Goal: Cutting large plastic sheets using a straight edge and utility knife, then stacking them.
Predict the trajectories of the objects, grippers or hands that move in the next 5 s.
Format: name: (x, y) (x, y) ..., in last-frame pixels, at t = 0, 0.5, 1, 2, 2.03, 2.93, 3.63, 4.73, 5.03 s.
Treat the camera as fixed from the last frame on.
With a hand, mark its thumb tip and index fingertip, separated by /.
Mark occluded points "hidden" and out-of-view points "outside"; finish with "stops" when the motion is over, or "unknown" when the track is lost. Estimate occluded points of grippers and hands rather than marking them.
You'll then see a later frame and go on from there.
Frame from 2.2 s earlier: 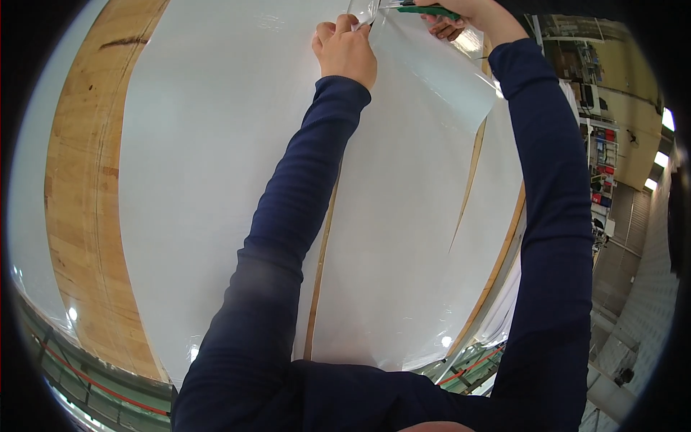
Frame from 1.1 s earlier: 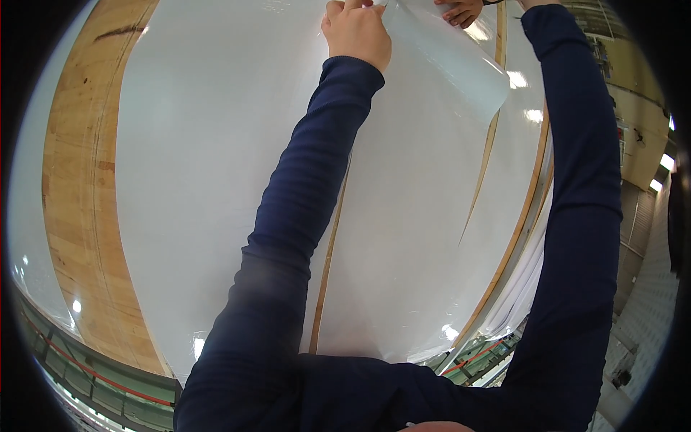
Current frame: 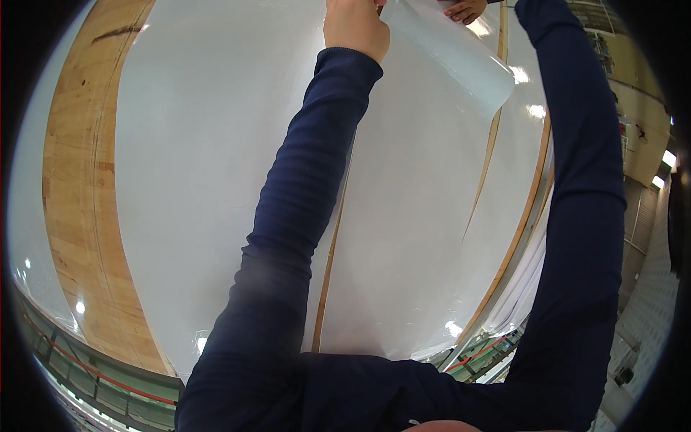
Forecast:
green utility knife: hidden hidden hidden hidden hidden (501, 222) (485, 320) (482, 327) (482, 327)
layered white plastic strips: (205, 167) (205, 167) (205, 167) (205, 167) (205, 167) (205, 167) (205, 167) (203, 140) (215, 125)
left hand: (370, 6)/(375, 1) (370, 4)/outside (371, 5)/outside (367, 5)/outside (367, 5)/outside outside (261, 328)/(247, 316) (214, 317)/(201, 307) (183, 343)/(181, 329)
right hand: outside outside outside outside outside (497, 241)/(498, 234) (479, 319)/(488, 317) (436, 324)/(442, 320) (386, 327)/(384, 323)

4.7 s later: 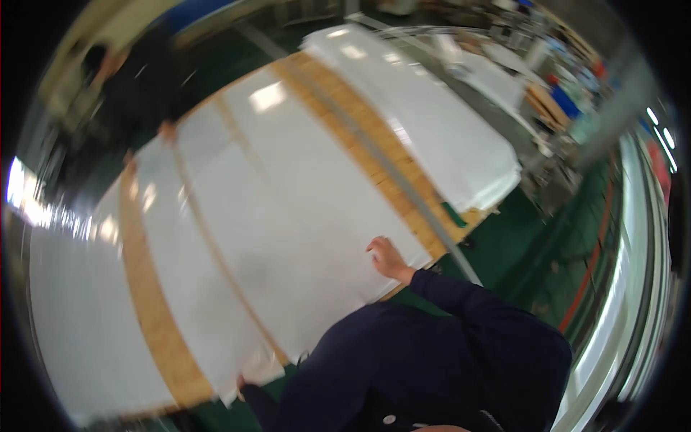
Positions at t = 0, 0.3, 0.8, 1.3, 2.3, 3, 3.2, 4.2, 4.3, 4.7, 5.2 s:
layered white plastic strips: (192, 275) (187, 265) (176, 273) (215, 263) (301, 223) (304, 218) (306, 218) (323, 194) (323, 194) (324, 190) (361, 118)
left hand: (246, 360)/(241, 361) (228, 379)/(230, 376) (213, 393)/(206, 386) (236, 389)/(235, 382) (293, 322)/(287, 313) (279, 319)/(269, 318) (282, 316)/(275, 317) (344, 300)/(335, 296) (343, 297)/(335, 294) (356, 290)/(360, 287) (322, 274)/(333, 275)
right hand: (375, 258)/(369, 251) (320, 291)/(317, 290) (204, 336)/(214, 332) (256, 335)/(256, 333) (374, 270)/(361, 260) (360, 291)/(363, 283) (366, 288)/(366, 280) (413, 244)/(419, 236) (410, 249)/(417, 243) (390, 267)/(382, 268) (405, 180)/(394, 173)

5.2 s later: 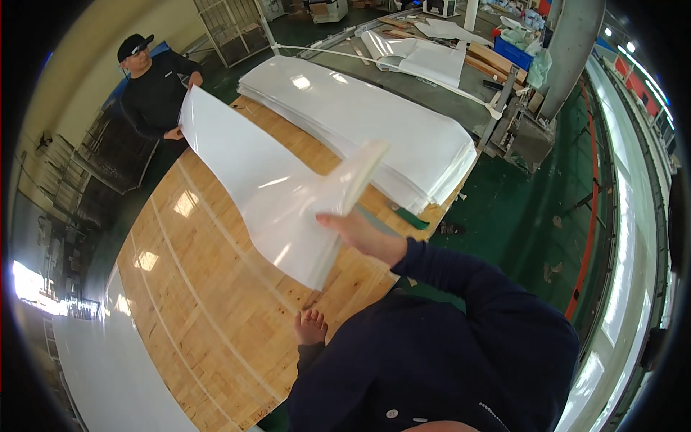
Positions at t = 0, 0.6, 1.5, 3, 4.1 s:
layered white plastic strips: (257, 175) (378, 91) (364, 119) (340, 104) (340, 104)
large glossy white plastic sheet: (108, 373) (108, 373) (108, 373) (132, 417) (118, 397)
left hand: (297, 311)/(309, 308) (322, 296)/(331, 294) (328, 297)/(334, 293) outside (218, 403)/(222, 403)
right hand: (318, 218)/(311, 211) (454, 106)/(448, 102) (440, 173)/(449, 171) (304, 363)/(273, 356) (293, 362)/(269, 361)

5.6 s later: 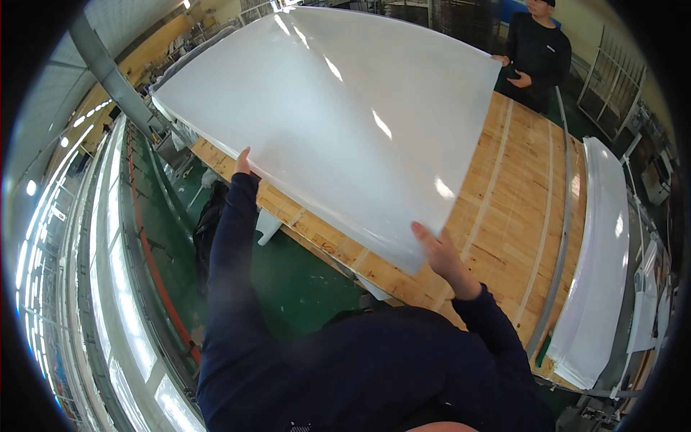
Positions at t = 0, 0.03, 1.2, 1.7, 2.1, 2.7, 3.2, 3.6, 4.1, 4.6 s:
large glossy white plastic sheet: (335, 130) (338, 130) (401, 195) (393, 186) (393, 182) (383, 170) (384, 168) (406, 173) (365, 159) (408, 175)
left hand: (248, 146)/(263, 146) (248, 148)/(262, 148) (432, 302)/(420, 309) (384, 255)/(380, 272) (379, 266)/(379, 283) (358, 227)/(335, 208) (332, 218)/(313, 196) (322, 182)/(305, 169) (297, 176)/(285, 166) (313, 180)/(301, 170)
right hand: (416, 224)/(411, 224) (426, 232)/(420, 229) (588, 363)/(593, 363) (548, 368)/(550, 365) (547, 363)/(550, 360) (568, 346)/(573, 343) (554, 363)/(559, 363) (517, 336)/(532, 331) (438, 283)/(459, 267) (425, 275)/(441, 261)

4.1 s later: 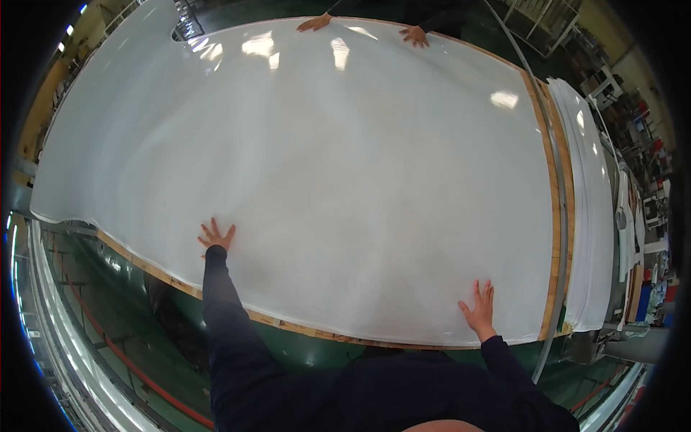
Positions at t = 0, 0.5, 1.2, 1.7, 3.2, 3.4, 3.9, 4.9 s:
large glossy white plastic sheet: (318, 178) (386, 185) (440, 210) (451, 214) (440, 212) (433, 215) (363, 255) (434, 208)
left hand: (232, 226)/(210, 217) (256, 227)/(234, 219) (400, 306)/(398, 272) unknown
right hand: (460, 303)/(477, 280) (448, 305)/(460, 283) (521, 325)/(526, 330) (521, 325)/(522, 329) (519, 329)/(524, 332) (517, 329)/(523, 331) (524, 326)/(527, 328) (516, 325)/(521, 326)

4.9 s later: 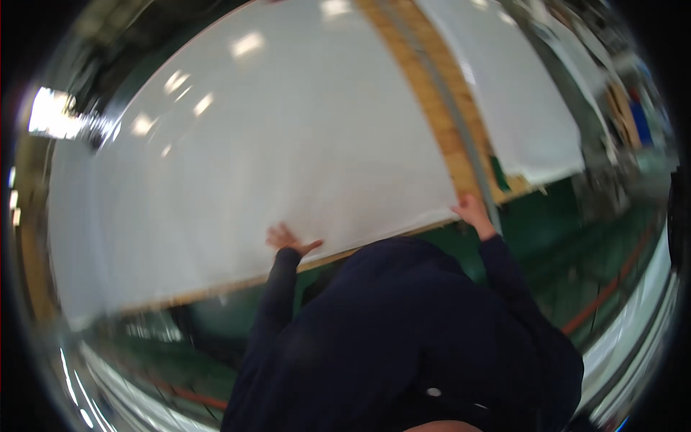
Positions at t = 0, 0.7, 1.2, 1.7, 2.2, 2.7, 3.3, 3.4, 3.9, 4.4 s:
green utility knife: (499, 173) (491, 165) (495, 221) (491, 223) (492, 225) (473, 237) (429, 264) (428, 271) (400, 289) (369, 295)
long metal straight edge: (453, 110) (453, 110) (424, 53) (425, 54) (424, 55) (407, 61) (363, 97) (365, 118) (350, 152) (328, 159)
large glossy white plastic sheet: (259, 151) (245, 143) stops
right hand: (452, 208)/(462, 207) (494, 173)/(499, 169) (486, 219)/(501, 217) (485, 233)/(497, 220) (488, 236)/(498, 223) (467, 247)/(480, 232) (423, 273)/(437, 261) (422, 278)/(437, 267) (395, 296)/(405, 285) (365, 302)/(372, 288)

